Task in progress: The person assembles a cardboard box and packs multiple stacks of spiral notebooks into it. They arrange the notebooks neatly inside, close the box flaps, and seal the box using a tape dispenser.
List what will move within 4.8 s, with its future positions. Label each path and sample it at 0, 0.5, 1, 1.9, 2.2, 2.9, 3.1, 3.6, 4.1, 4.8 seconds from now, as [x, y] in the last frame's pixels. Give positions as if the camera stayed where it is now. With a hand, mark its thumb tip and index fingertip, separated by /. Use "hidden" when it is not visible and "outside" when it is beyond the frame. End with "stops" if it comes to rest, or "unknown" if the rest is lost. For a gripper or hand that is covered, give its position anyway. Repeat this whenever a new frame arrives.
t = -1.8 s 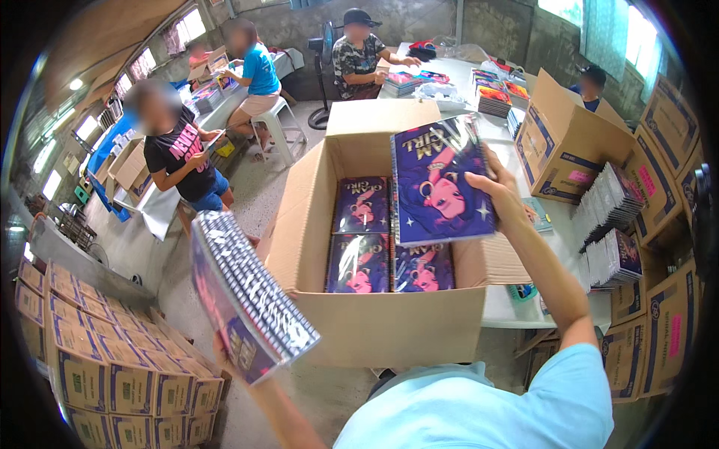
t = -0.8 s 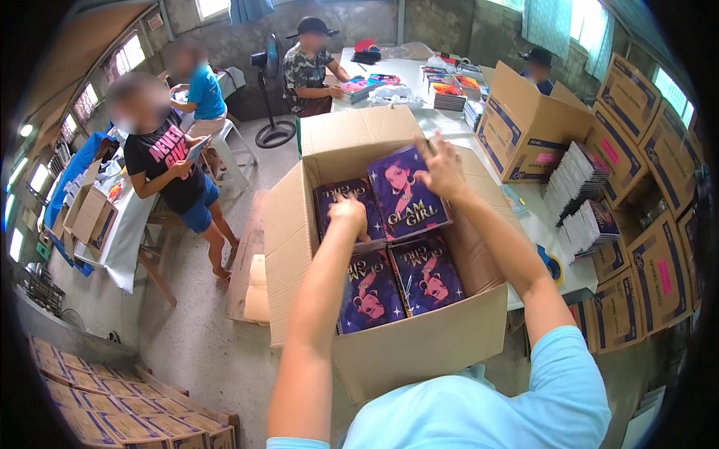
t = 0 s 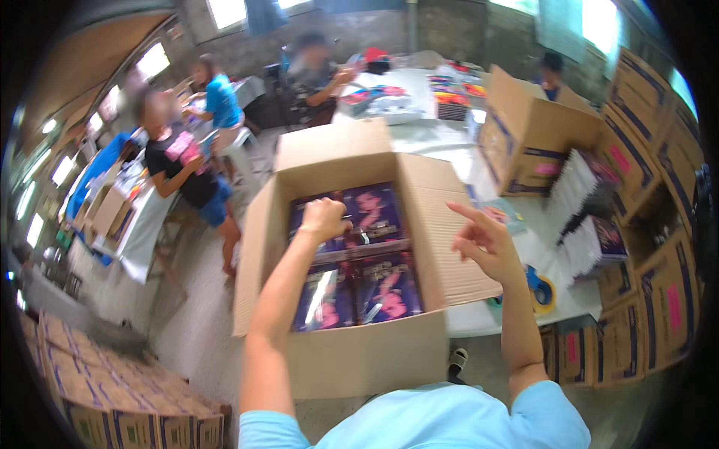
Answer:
wrapped pack of purple spiral notebooks: [317, 220] [302, 226] stops
wrapped pack of purple spiral notebooks: [598, 174] [598, 174] [592, 171] [464, 208] [368, 233] [312, 293] stops
wrapped pack of purple spiral notebooks: [586, 185] [586, 185] [580, 188] [388, 268] [200, 366] [341, 253] [377, 284] stops
wrapped pack of purple spiral notebooks: [604, 240] [604, 240] [604, 240] [604, 240] [604, 240] [604, 240] [604, 240] [604, 240] [604, 240] [619, 268]
wrapped pack of purple spiral notebooks: [591, 248] [591, 248] [591, 248] [591, 248] [591, 248] [591, 248] [591, 248] [591, 248] [591, 248] [605, 256]
left hand: [348, 229]/[339, 214] [572, 166]/[548, 161] [585, 168]/[571, 154] [357, 322]/[352, 270] [200, 405]/[197, 375] [278, 267]/[286, 241] [276, 275]/[269, 247] [248, 403]/[276, 342] [581, 247]/[563, 242] [615, 280]/[607, 236]
right hand: [449, 247]/[446, 208] [608, 196]/[605, 210] [595, 180]/[596, 187] unknown

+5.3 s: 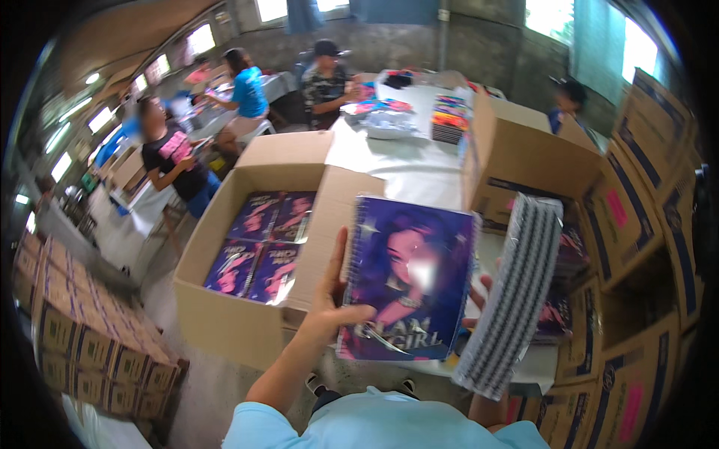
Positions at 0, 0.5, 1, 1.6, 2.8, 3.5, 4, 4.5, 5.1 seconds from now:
wrapped pack of purple spiral notebooks: [508, 295] [264, 204] [215, 196] [255, 204] stops
wrapped pack of purple spiral notebooks: [407, 280] [156, 294] [184, 228] [298, 208] [304, 205] [293, 201] stops
wrapped pack of purple spiral notebooks: [571, 249] [571, 249] [571, 249] [571, 249] [571, 249] [571, 249] [561, 241] [566, 281] [450, 226]
wrapped pack of purple spiral notebooks: [546, 251] [546, 251] [546, 251] [546, 251] [546, 251] [546, 251] [551, 260] [544, 267] [358, 260]
left hand: [374, 309]/[346, 232] [131, 326]/[142, 306] [154, 255]/[172, 237] [250, 241]/[257, 205] [281, 247]/[291, 205] [366, 226]/[381, 180] [542, 220]/[531, 207] [561, 278]/[551, 231] [337, 290]/[285, 232]
right hand: [525, 316]/[516, 295] [275, 200]/[308, 164] [211, 188]/[236, 169] [290, 248]/[281, 215] [302, 244]/[307, 204] [544, 302]/[549, 298] [556, 249]/[565, 273] [562, 294]/[555, 279] [495, 264]/[472, 241]

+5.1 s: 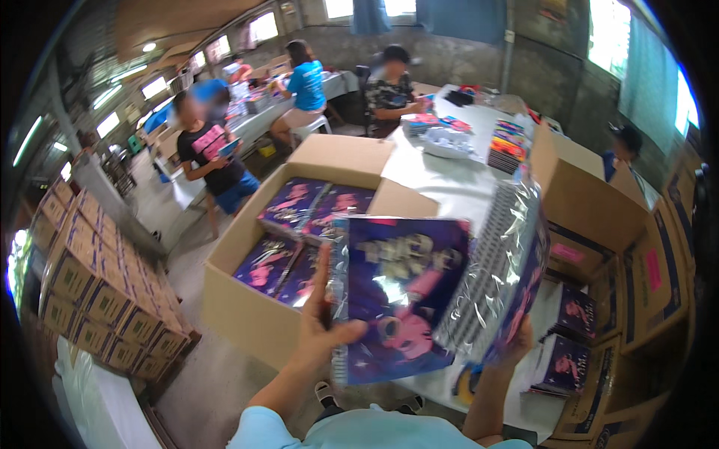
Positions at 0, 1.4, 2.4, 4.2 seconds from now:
wrapped pack of purple spiral notebooks: [495, 273] [254, 250] stops
wrapped pack of purple spiral notebooks: [399, 297] [301, 275] stops
wrapped pack of purple spiral notebooks: [564, 365] [564, 365] [557, 362] [282, 200]
wrapped pack of purple spiral notebooks: [549, 375] [549, 375] [536, 373] [314, 225]
left hand: [371, 326]/[327, 250] [277, 257]/[283, 220] [539, 353]/[533, 339] [279, 240]/[285, 202]
right hand: [530, 319]/[512, 290] [304, 289]/[316, 272] [554, 373]/[551, 391] [330, 245]/[345, 209]

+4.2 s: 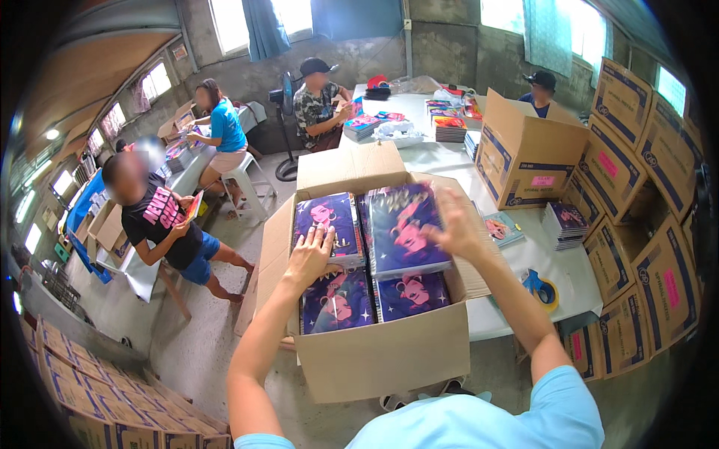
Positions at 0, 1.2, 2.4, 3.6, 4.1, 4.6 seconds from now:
wrapped pack of purple spiral notebooks: [329, 228] [323, 214] stops
wrapped pack of purple spiral notebooks: [406, 229] [388, 203] stops
wrapped pack of purple spiral notebooks: [568, 218] [568, 218] [597, 229] [334, 286] [333, 288] [326, 292]
wrapped pack of purple spiral notebooks: [561, 230] [561, 230] [566, 237] [293, 392] [407, 262] [423, 246]
left hand: [339, 271]/[331, 230] [503, 207]/[497, 176] [595, 240]/[581, 205] outside/[274, 429] [344, 281]/[321, 254] [339, 296]/[322, 268]
right hand: [430, 239]/[436, 200] [563, 232]/[568, 237] [584, 239]/[572, 231] [360, 288]/[367, 246] [434, 257]/[431, 222] [344, 252]/[346, 210]

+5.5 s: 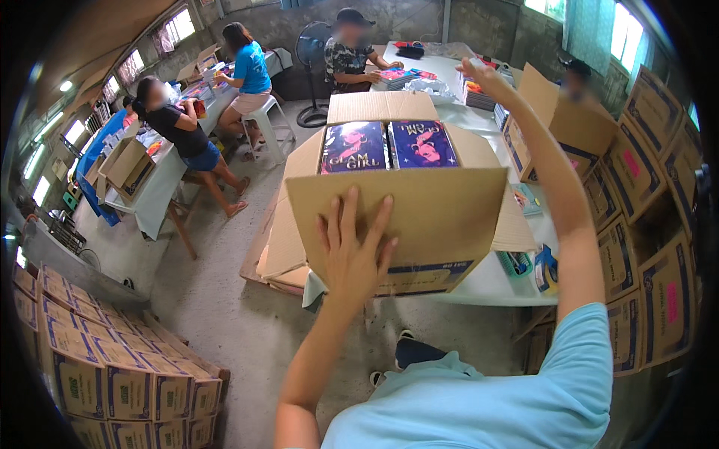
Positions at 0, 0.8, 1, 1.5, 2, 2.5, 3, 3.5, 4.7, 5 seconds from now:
large cardboard box: [393, 202] [378, 199] [375, 208] [389, 197] [395, 201] [388, 201] [387, 201] [394, 205] [391, 206] [386, 197]
left hand: [381, 247]/[375, 209] [347, 233]/[336, 202] [258, 257]/[249, 251] [348, 196]/[349, 172] [333, 174]/[328, 150] [382, 134]/[372, 119] [388, 131]/[384, 129] [383, 133]/[380, 126] [391, 134]/[383, 126] [394, 134]/[386, 127]
right hand: [445, 70]/[443, 79] [379, 206]/[374, 159] [374, 207]/[368, 160] [460, 176]/[458, 151] [436, 190]/[442, 164] [402, 200]/[404, 167] [378, 253]/[382, 247] [454, 186]/[466, 171] [404, 231]/[416, 195] [368, 250]/[381, 235]

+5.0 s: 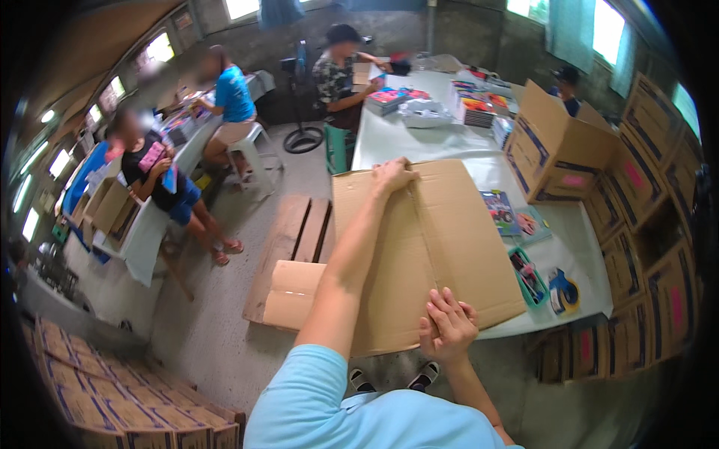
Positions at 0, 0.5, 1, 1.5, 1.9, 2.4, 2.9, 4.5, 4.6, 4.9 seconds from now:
large cardboard box: [421, 253] [421, 258] [416, 252] [411, 250] [416, 253] [402, 260] [382, 262] [405, 275] [407, 275] [398, 277]
blue tape dispenser with tape roll: [563, 292] [563, 292] [565, 286] [569, 279] [572, 239] [440, 215] [417, 231] [402, 200] [402, 199] [404, 194]
left hand: [416, 174]/[405, 165] [413, 175]/[404, 153] [405, 174]/[399, 161] [406, 177]/[402, 164] [413, 176]/[409, 168] [419, 176]/[414, 164] [437, 156]/[441, 188] [390, 183]/[387, 181] [389, 184]/[386, 182] [413, 188]/[405, 198]
right hand: [415, 321]/[427, 302] [523, 206]/[517, 198] [554, 289]/[569, 271] [568, 283]/[576, 265] [577, 258]/[608, 219] [452, 228]/[478, 182] [431, 247]/[449, 199] [393, 189]/[409, 191] [392, 190]/[409, 191] [395, 186]/[412, 184]

